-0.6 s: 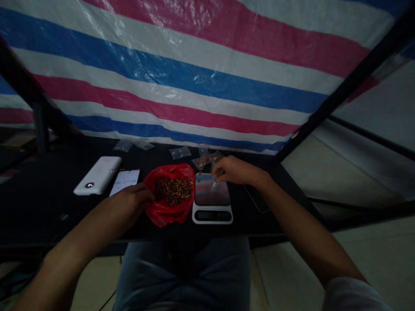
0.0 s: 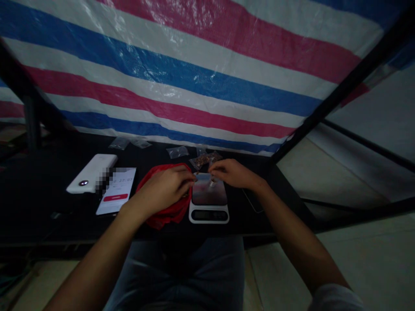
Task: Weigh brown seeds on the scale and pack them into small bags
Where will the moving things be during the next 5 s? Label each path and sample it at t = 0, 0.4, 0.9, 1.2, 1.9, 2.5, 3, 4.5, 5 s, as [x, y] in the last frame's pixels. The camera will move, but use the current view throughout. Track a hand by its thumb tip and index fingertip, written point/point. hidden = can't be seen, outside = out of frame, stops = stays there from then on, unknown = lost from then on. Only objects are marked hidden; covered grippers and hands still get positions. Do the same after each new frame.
left hand: [192, 182]/[195, 183] [213, 178]/[214, 178] [194, 179]/[195, 181] [211, 174]/[212, 175] [210, 170]/[214, 168] [160, 173]/[159, 171] [163, 158]/[166, 156] [165, 189]/[174, 188] [165, 188]/[173, 186]
right hand: [213, 172]/[208, 177] [217, 168]/[209, 164] [233, 194]/[228, 196] [221, 178]/[218, 176] [226, 176]/[222, 177] [187, 189]/[180, 186] [174, 195]/[169, 191] [178, 187]/[173, 192] [202, 173]/[199, 178]

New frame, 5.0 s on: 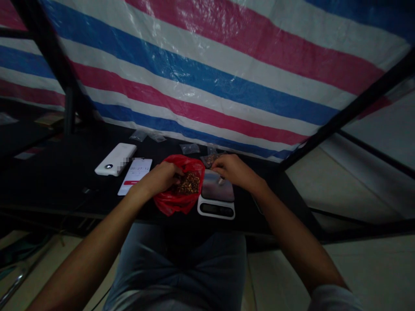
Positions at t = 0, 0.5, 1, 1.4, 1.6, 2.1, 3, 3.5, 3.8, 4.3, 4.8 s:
left hand: [178, 180]/[185, 179] [189, 178]/[197, 178] [224, 173]/[232, 173] [225, 176]/[231, 178] [226, 177]/[234, 179] [229, 177]/[243, 172] [211, 176]/[216, 178] [225, 170]/[230, 170] [227, 171]/[232, 171] [207, 175]/[210, 178] [184, 183]/[188, 184]
right hand: [214, 169]/[210, 173] [225, 176]/[221, 179] [232, 174]/[226, 172] [240, 178]/[235, 177] [238, 179]/[234, 179] [238, 199]/[234, 198] [232, 189]/[233, 190] [226, 178]/[225, 179] [229, 177]/[225, 177] [228, 189]/[227, 190] [228, 186]/[226, 188]

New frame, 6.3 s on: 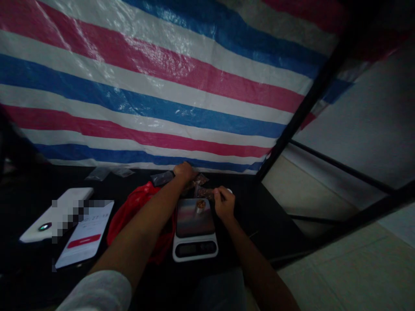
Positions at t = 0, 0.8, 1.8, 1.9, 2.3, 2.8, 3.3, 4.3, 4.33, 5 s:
small clear plastic cup: [201, 206] [201, 206] [194, 200] [193, 196] [196, 184] [194, 199] [194, 203] stops
small clear plastic bag: [186, 183] [185, 188] [183, 204] [181, 203] [179, 189] [170, 184] [173, 186] [174, 186] [175, 186] [182, 189]
left hand: [198, 172]/[187, 166] [191, 190]/[192, 183] [191, 213]/[191, 188] [189, 209]/[188, 186] [181, 194]/[180, 180] [174, 185]/[173, 183] [177, 188]/[175, 178] [176, 192]/[177, 178] [176, 192]/[176, 179] [172, 181]/[175, 178]
right hand: [215, 190]/[214, 199] [204, 210]/[204, 199] [195, 206]/[191, 193] [191, 201]/[188, 190] [197, 191]/[198, 179] [193, 205]/[195, 197] [195, 210]/[195, 200] [155, 234]/[146, 227] [155, 232]/[147, 227] [161, 221]/[158, 223]

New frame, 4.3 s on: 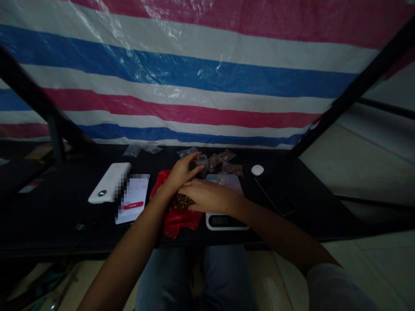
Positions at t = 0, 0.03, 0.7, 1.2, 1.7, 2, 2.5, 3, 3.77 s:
small clear plastic bag: [202, 161] [202, 161] [210, 164] stops
left hand: [204, 167]/[203, 153] [203, 167]/[203, 153] [199, 156]/[201, 153] [199, 154]/[202, 153] [198, 154]/[201, 153] [198, 154]/[201, 153] [195, 152]/[198, 152] [192, 154]/[196, 154] [191, 155]/[194, 154]
right hand: [188, 205]/[180, 198] [188, 203]/[180, 197] [192, 193]/[190, 194] [193, 194]/[189, 198] [191, 192]/[186, 189] [190, 193]/[185, 188] [188, 192]/[183, 190] [192, 188]/[185, 186] [223, 176]/[219, 174]

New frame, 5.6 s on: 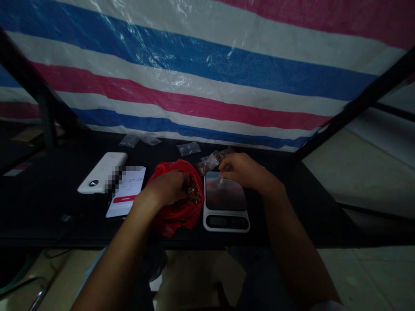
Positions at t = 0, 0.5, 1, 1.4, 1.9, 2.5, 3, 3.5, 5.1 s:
left hand: [182, 191]/[187, 188] [174, 197]/[183, 191] [179, 187]/[185, 189] [175, 187]/[182, 191] [181, 190]/[190, 188] [184, 188]/[189, 190] [186, 200]/[192, 195] unknown
right hand: [222, 175]/[220, 176] [189, 196]/[184, 193] [192, 190]/[188, 193] [194, 188]/[190, 194] [222, 173]/[218, 176] [225, 176]/[223, 178] [222, 173]/[220, 173] [225, 165]/[218, 169] [202, 183]/[196, 187]

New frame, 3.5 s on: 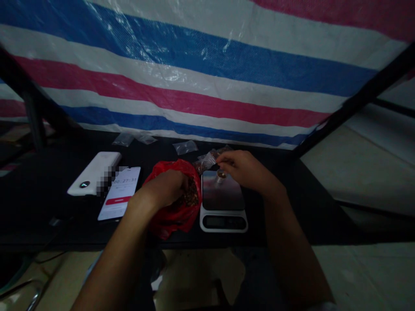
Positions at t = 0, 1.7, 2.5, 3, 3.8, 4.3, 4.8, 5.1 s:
right hand: [222, 164]/[215, 168] [198, 183]/[192, 188] [238, 151]/[235, 149] unknown

